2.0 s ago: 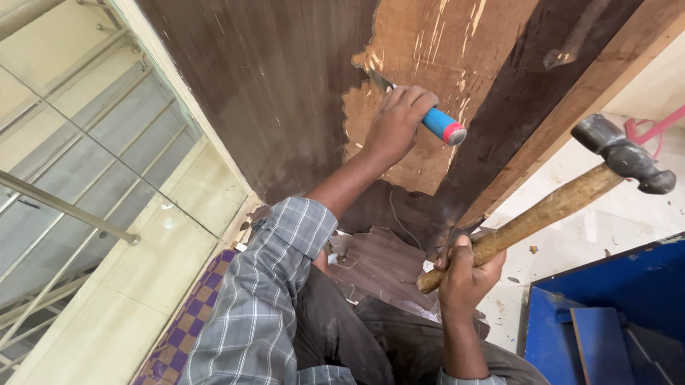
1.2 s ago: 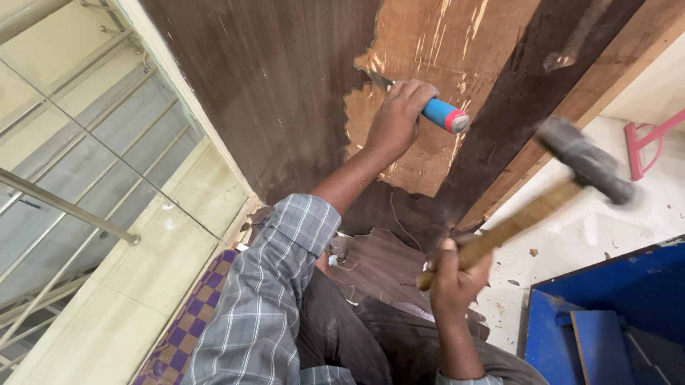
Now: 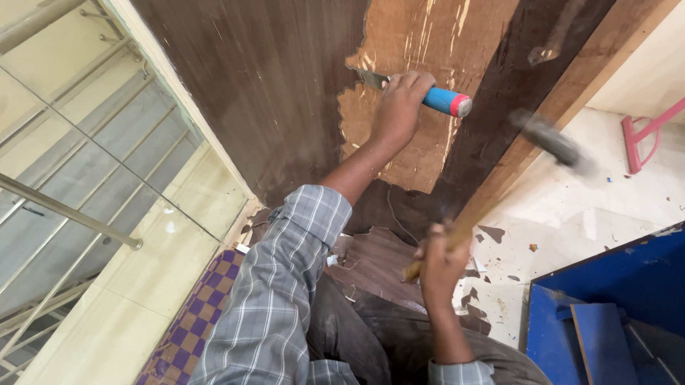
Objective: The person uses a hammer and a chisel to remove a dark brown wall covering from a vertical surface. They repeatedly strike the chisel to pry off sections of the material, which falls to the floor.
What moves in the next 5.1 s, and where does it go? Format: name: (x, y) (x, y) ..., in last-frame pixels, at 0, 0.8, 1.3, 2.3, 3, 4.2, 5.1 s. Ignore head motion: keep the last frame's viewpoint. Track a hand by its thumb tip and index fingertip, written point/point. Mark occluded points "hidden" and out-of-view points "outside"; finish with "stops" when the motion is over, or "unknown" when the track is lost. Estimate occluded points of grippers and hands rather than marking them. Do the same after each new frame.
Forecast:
ball-peen hammer with wooden handle: (492, 197) (486, 188) (522, 196) (531, 199) (465, 192) (502, 196) (496, 194)
chisel with blue and red handle: (416, 92) (372, 117) (414, 118) (415, 114) (414, 103) (416, 107) (406, 116)
left hand: (415, 98)/(431, 83) (370, 125)/(384, 111) (412, 125)/(430, 111) (408, 120)/(428, 106) (410, 111)/(428, 94) (413, 113)/(433, 96) (404, 122)/(421, 110)
right hand: (440, 225)/(447, 228) (437, 227)/(446, 226) (457, 227)/(467, 226) (446, 231)/(457, 233) (423, 231)/(432, 229) (449, 228)/(457, 228) (446, 224)/(454, 227)

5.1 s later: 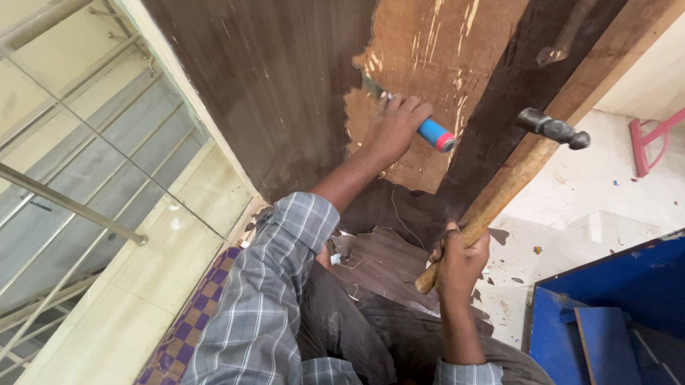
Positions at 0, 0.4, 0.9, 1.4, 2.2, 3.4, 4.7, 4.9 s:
ball-peen hammer with wooden handle: (501, 195) (495, 195) (540, 210) (501, 204) (512, 198) (559, 240) (505, 194) (487, 197)
chisel with blue and red handle: (411, 117) (415, 107) (417, 105) (415, 103) (407, 107) (409, 97) (384, 122) (386, 118)
left hand: (409, 122)/(426, 110) (412, 113)/(429, 101) (413, 113)/(430, 102) (411, 111)/(429, 97) (403, 115)/(421, 102) (403, 105)/(422, 90) (393, 130)/(399, 121) (395, 126)/(401, 115)
right hand: (451, 225)/(459, 227) (448, 225)/(456, 226) (460, 234)/(470, 236) (439, 233)/(449, 232) (444, 232)/(456, 229) (455, 239)/(460, 242) (440, 221)/(444, 225) (431, 226)/(440, 227)

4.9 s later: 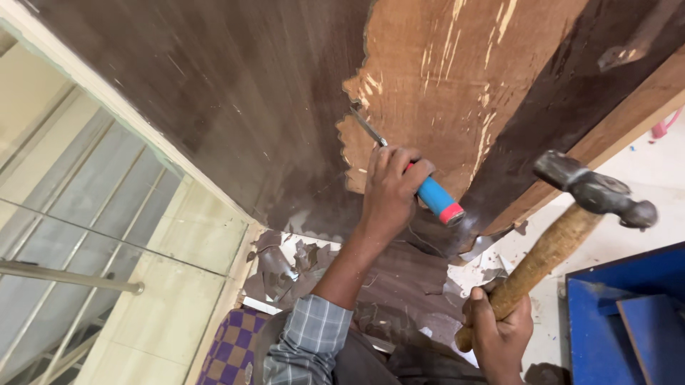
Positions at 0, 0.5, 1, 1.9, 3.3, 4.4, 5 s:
ball-peen hammer with wooden handle: (544, 255) (513, 257) (505, 261) (508, 266) (522, 278) (602, 338) (510, 275)
chisel with blue and red handle: (409, 171) (411, 171) (424, 165) (428, 158) (428, 145) (437, 147) (444, 150)
left hand: (420, 178)/(429, 168) (425, 178)/(430, 166) (426, 170)/(452, 150) (426, 162)/(444, 146) (424, 149)/(441, 132) (428, 153)/(448, 134) (436, 154)/(454, 137)
right hand: (477, 292)/(488, 291) (463, 295)/(471, 294) (459, 298)/(469, 297) (460, 303)/(468, 303) (459, 311)/(467, 313) (484, 316)/(494, 319) (463, 306)/(473, 304)

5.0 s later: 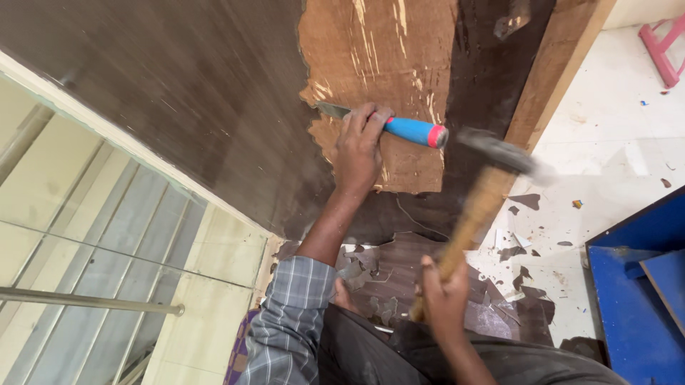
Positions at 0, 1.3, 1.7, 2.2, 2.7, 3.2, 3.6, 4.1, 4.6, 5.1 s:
ball-peen hammer with wooden handle: (467, 227) (486, 223) (459, 224) (464, 223) (444, 223) (440, 223) (422, 229) (423, 230) (449, 218) (454, 218)
chisel with blue and red handle: (383, 124) (375, 134) (370, 140) (362, 135) (338, 129) (351, 223) (360, 223) (364, 224) (362, 160) (379, 126)
left hand: (379, 129)/(387, 110) (376, 141)/(385, 128) (373, 145)/(381, 132) (367, 137)/(368, 125) (337, 134)/(335, 117) (356, 233)/(358, 214) (365, 230)/(367, 215) (368, 231)/(377, 214) (371, 168)/(379, 158) (385, 132)/(398, 122)
right hand: (430, 262)/(438, 259) (433, 263)/(440, 259) (426, 261)/(434, 258) (429, 261)/(436, 259) (422, 256)/(429, 253) (418, 253)/(423, 252) (408, 258)/(414, 259) (408, 258)/(414, 259) (423, 254)/(429, 253) (426, 254)/(431, 251)

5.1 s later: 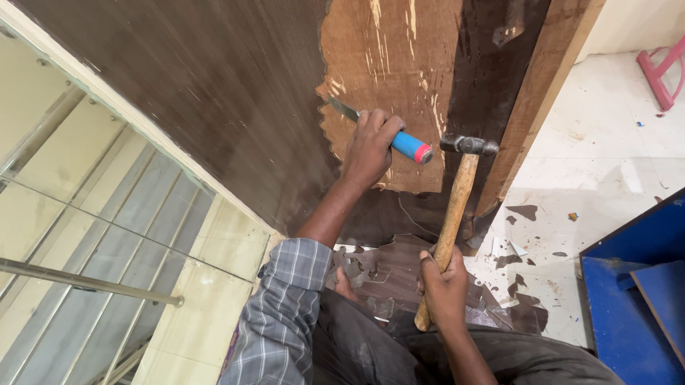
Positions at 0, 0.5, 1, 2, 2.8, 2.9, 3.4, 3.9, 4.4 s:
ball-peen hammer with wooden handle: (452, 221) (453, 221) (455, 220) (484, 232) (441, 219) (456, 222) (451, 215) (471, 216) (471, 218)
chisel with blue and red handle: (383, 130) (384, 127) (382, 126) (380, 122) (384, 122) (385, 121) (361, 127) (386, 122) (384, 122)
left hand: (389, 136)/(401, 127) (388, 132)/(400, 122) (388, 130)/(399, 120) (385, 126)/(398, 116) (389, 126)/(404, 115) (389, 124)/(404, 114) (366, 134)/(376, 121) (389, 127)/(402, 116) (389, 125)/(402, 116)

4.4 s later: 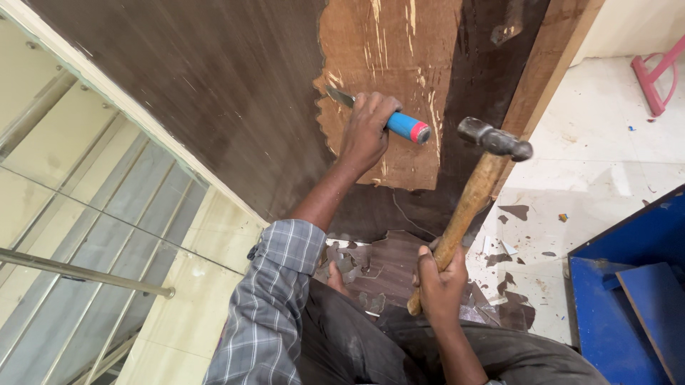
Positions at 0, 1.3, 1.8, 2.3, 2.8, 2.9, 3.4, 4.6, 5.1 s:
ball-peen hammer with wooden handle: (463, 214) (472, 215) (435, 212) (425, 208) (452, 208) (453, 209) (454, 208) (439, 210) (418, 211)
chisel with blue and red handle: (379, 115) (377, 119) (375, 114) (354, 108) (366, 131) (374, 123) (373, 119) (375, 115) (336, 118)
left hand: (383, 119)/(397, 109) (380, 122)/(393, 113) (381, 118)/(394, 109) (361, 115)/(371, 99) (372, 135)/(383, 127) (380, 127)/(391, 119) (380, 121)/(389, 116) (380, 118)/(392, 110) (344, 122)/(353, 109)
right hand: (424, 249)/(432, 249) (421, 251)/(430, 249) (407, 248)/(415, 243) (407, 243)/(414, 242) (417, 244)/(423, 243) (418, 244)/(424, 243) (418, 244)/(424, 243) (413, 245)/(420, 243) (397, 247)/(405, 243)

